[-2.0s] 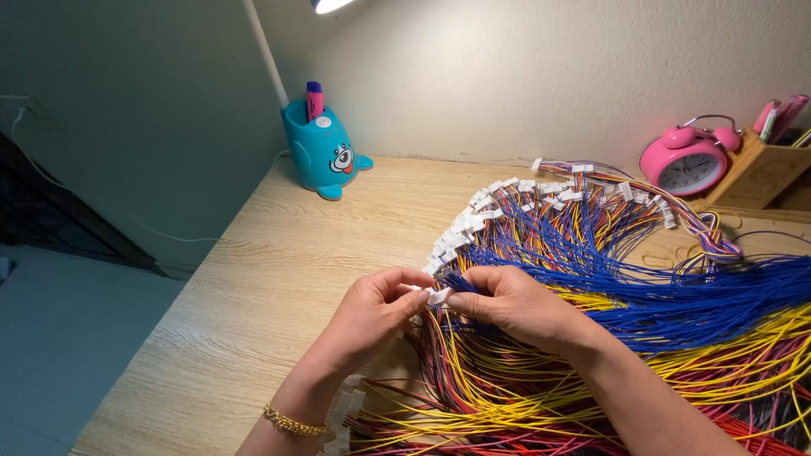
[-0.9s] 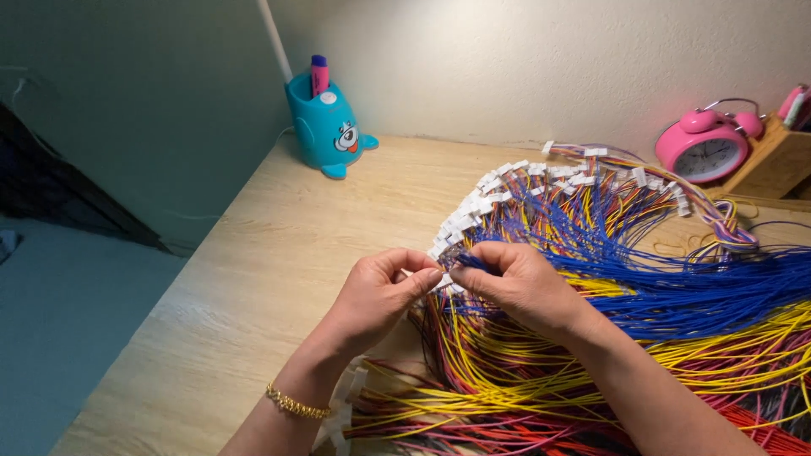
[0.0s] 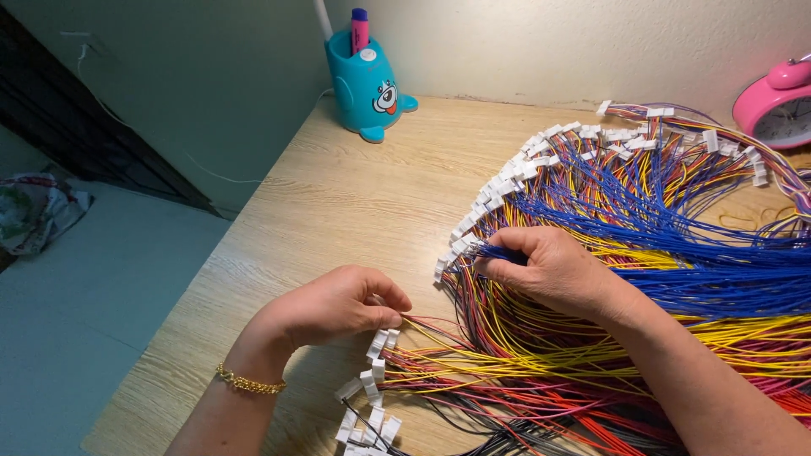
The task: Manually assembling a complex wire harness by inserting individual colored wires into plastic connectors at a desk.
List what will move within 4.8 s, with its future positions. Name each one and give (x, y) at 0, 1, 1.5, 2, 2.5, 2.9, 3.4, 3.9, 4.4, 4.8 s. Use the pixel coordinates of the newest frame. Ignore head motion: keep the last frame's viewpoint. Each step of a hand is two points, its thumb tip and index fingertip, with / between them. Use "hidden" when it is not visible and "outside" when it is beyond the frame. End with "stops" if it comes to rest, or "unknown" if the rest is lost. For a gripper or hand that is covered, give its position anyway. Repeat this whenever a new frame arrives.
bundle of blue wires: (694, 290) (714, 287) (711, 285) (714, 284) (711, 282) (710, 282) (715, 285) (704, 290) (681, 290) (677, 288)
white connector with colored wires: (393, 332) (464, 248) stops
left hand: (396, 319)/(409, 314) (464, 247)/(475, 237) (460, 246)/(471, 237) (461, 245)/(471, 238) (465, 245)/(473, 238) (471, 247)/(480, 241) (461, 250)/(468, 238) (465, 249)/(467, 245) (408, 318)/(403, 322) (393, 356)/(380, 374)
right hand: (485, 268)/(481, 268) (490, 255)/(488, 255) (491, 254)/(493, 254) (492, 255)/(494, 255) (487, 257)/(491, 255) (488, 259)/(487, 257) (488, 253)/(484, 253) (485, 253)/(482, 254) (488, 263)/(482, 258) (486, 262)/(480, 262)

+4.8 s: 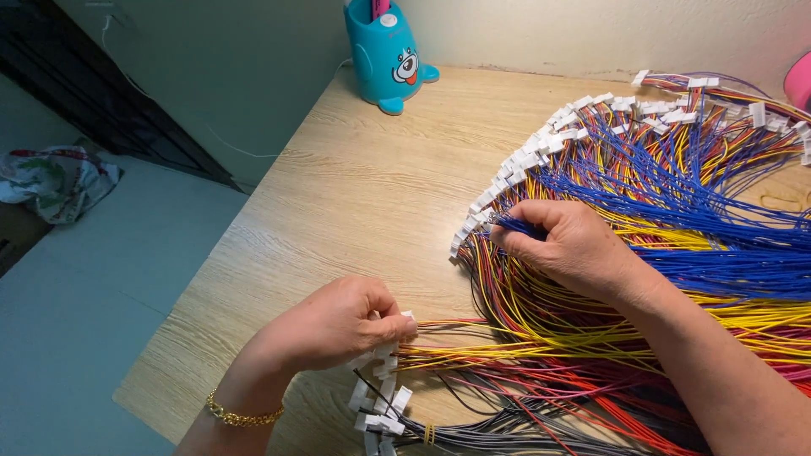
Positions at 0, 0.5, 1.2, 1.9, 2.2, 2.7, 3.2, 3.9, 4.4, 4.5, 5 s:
bundle of blue wires: (710, 269) (727, 273) (758, 269) (748, 267) (747, 267) (749, 265) (752, 267) stops
white connector with colored wires: (405, 320) (406, 321) (471, 232) (469, 236) (470, 236) (470, 237) (471, 238) (477, 239) (484, 227) (485, 226) (494, 221)
left hand: (406, 327)/(393, 344) (417, 318)/(415, 318) (471, 225)/(483, 224) (469, 225)/(481, 224) (469, 226)/(482, 226) (470, 225)/(482, 225) (474, 223)/(485, 224) (484, 227)/(489, 225) (498, 232)/(497, 218) stops
right hand: (504, 237)/(498, 237) (504, 236)/(499, 234) (500, 238)/(504, 235) (506, 239)/(508, 236) (505, 240)/(508, 238) (504, 240)/(512, 240) (500, 243)/(515, 243) (503, 240)/(506, 240) (506, 241)/(502, 238) (499, 243)/(499, 238) (505, 226)/(504, 229)

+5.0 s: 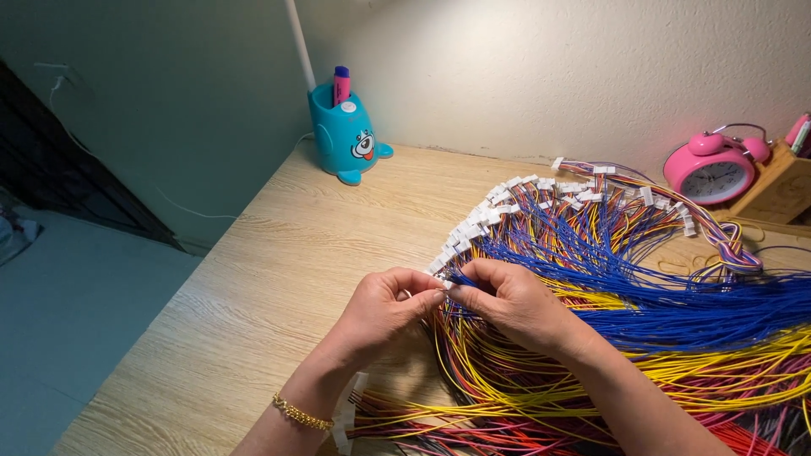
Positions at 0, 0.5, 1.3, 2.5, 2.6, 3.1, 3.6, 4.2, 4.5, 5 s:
bundle of blue wires: (655, 324) (620, 330) (632, 330) (653, 326) (652, 325) (652, 325) (659, 326) (660, 327) (659, 325) (665, 330)
white connector with colored wires: hidden (352, 383) (356, 381) (432, 287) (432, 287) (435, 288) (444, 293) (445, 294) (444, 293) (446, 286)
left hand: (448, 297)/(446, 287) (359, 355)/(363, 347) (373, 388)/(364, 381) (431, 278)/(435, 277) (430, 278)/(434, 277) (435, 277)/(438, 277) (447, 279)/(446, 278) (444, 281)/(446, 280) (447, 282)/(448, 280) (442, 281)/(441, 273)
right hand: (455, 291)/(454, 293) (455, 296)/(451, 299) (458, 311)/(454, 305) (460, 290)/(465, 296) (459, 290)/(464, 297) (457, 290)/(463, 296) (458, 292)/(466, 298) (457, 292)/(463, 297) (458, 292)/(463, 296) (451, 288)/(456, 299)

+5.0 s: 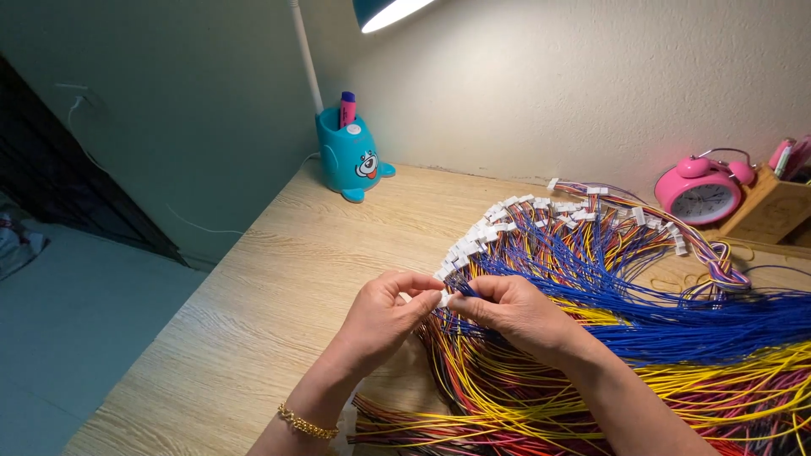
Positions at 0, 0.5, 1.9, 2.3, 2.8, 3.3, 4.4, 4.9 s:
bundle of blue wires: (651, 342) (660, 344) (633, 347) (631, 342) (632, 344) (632, 345) (655, 344) (649, 348)
white connector with colored wires: hidden hidden (338, 437) (338, 437) (338, 437) outside (420, 307) (418, 307)
left hand: (440, 294)/(439, 286) (450, 288)/(450, 286) (364, 381)/(365, 383) (361, 379)/(381, 373) (362, 419)/(360, 421) (345, 416)/(358, 422) (428, 308)/(437, 287) (425, 306)/(431, 287)
right hand: (448, 301)/(453, 311) (451, 310)/(456, 318) (456, 321)/(460, 319) (451, 306)/(457, 318) (453, 309)/(456, 318) (451, 313)/(454, 321) (455, 303)/(457, 308) (435, 309)/(438, 318)

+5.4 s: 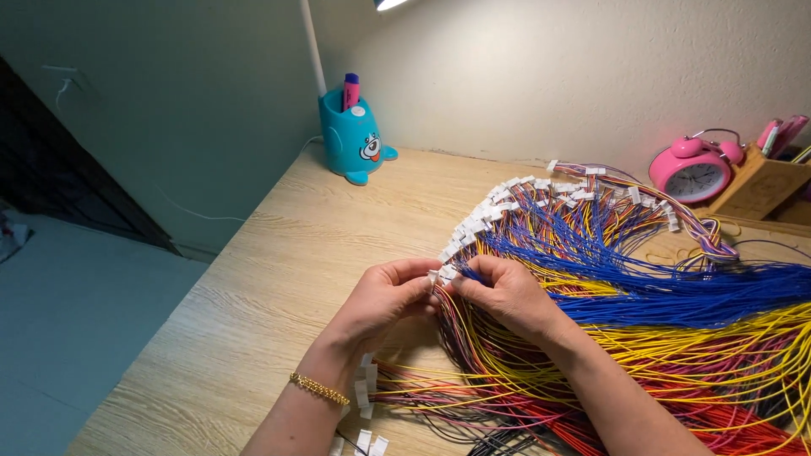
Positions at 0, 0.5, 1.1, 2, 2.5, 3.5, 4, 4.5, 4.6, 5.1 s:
bundle of blue wires: (646, 308) (645, 305) (640, 308) (643, 305) (642, 306) (650, 304) (651, 306) (652, 305) (656, 306) (669, 307)
white connector with colored wires: (433, 277) (436, 279) (436, 282) (440, 282) (445, 280) (443, 275) (448, 275) (456, 276) (459, 274) (478, 272)
left hand: (433, 281)/(442, 264) (432, 280)/(442, 264) (435, 278)/(442, 264) (439, 279)/(443, 265) (441, 281)/(445, 265) (444, 277)/(445, 259) (453, 280)/(452, 275) (453, 281)/(452, 277) (454, 281)/(449, 273) (485, 323)/(477, 320)
right hand: (451, 278)/(457, 286) (452, 285)/(459, 287) (451, 286)/(460, 288) (453, 286)/(459, 289) (455, 288)/(460, 288) (465, 284)/(465, 287) (462, 291)/(462, 295) (460, 288)/(460, 292) (462, 292)/(463, 291) (461, 283)/(462, 286)

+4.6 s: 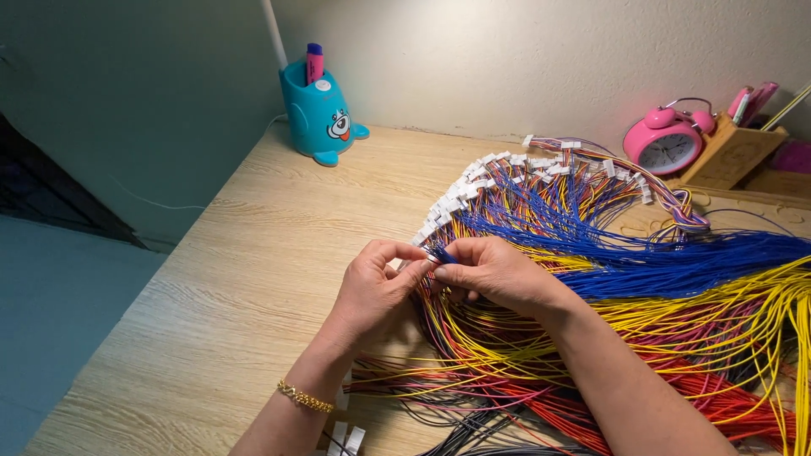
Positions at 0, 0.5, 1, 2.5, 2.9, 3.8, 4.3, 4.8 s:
bundle of blue wires: (630, 280) (643, 281) (647, 281) (603, 287) (608, 289) (630, 284) stops
white connector with colored wires: hidden hidden hidden (342, 363) (341, 371) (420, 260) stops
left hand: (427, 264)/(422, 256) (460, 306)/(452, 303) (428, 294)/(423, 295) (369, 302)/(371, 279) (348, 355)/(348, 351) (416, 260)/(423, 251) stops
right hand: (436, 275)/(437, 274) (434, 266)/(436, 269) (434, 267)/(438, 273) (437, 285)/(437, 293) (436, 285)/(437, 296) (442, 274)/(441, 279) stops

